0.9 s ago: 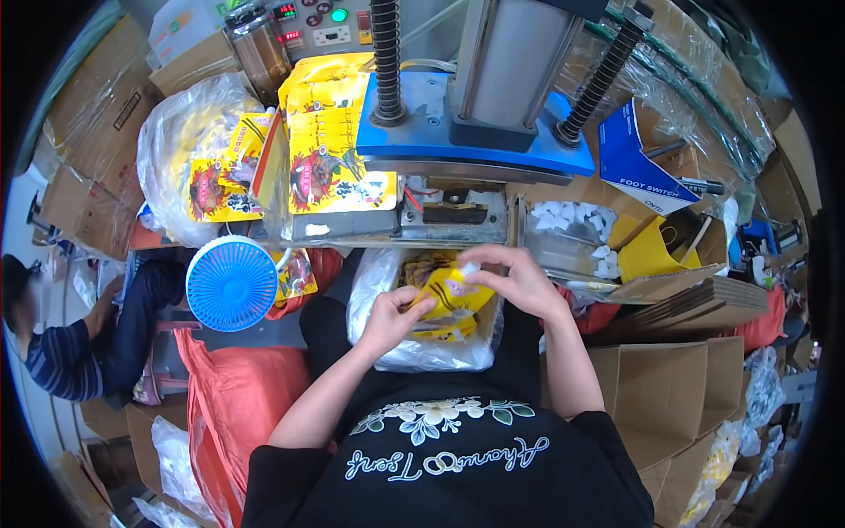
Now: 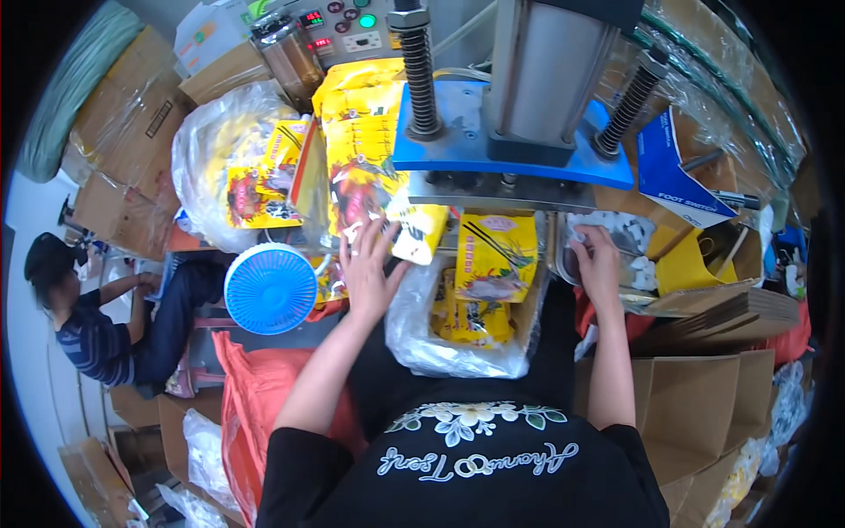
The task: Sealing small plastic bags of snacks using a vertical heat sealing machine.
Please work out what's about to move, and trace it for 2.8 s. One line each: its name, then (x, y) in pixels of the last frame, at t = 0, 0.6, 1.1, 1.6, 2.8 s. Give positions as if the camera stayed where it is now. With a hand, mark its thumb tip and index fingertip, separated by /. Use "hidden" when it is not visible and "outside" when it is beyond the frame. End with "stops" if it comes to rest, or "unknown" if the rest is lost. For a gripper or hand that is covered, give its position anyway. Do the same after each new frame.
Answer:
yellow snack pouch: (389, 215) (484, 303) (496, 263) (497, 261) hidden
yellow snack pouch: hidden (377, 189) (377, 189) (379, 206) (502, 260)
small white plastic piece: (577, 238) (506, 284) hidden hidden hidden
left hand: (403, 258)/(390, 220) (471, 316)/(467, 314) (484, 246)/(488, 251) (405, 252)/(391, 211) (479, 239)/(485, 249)
right hand: (576, 242)/(580, 229) (506, 291)/(509, 272) (577, 264)/(580, 249) (582, 244)/(586, 229) (583, 236)/(584, 218)

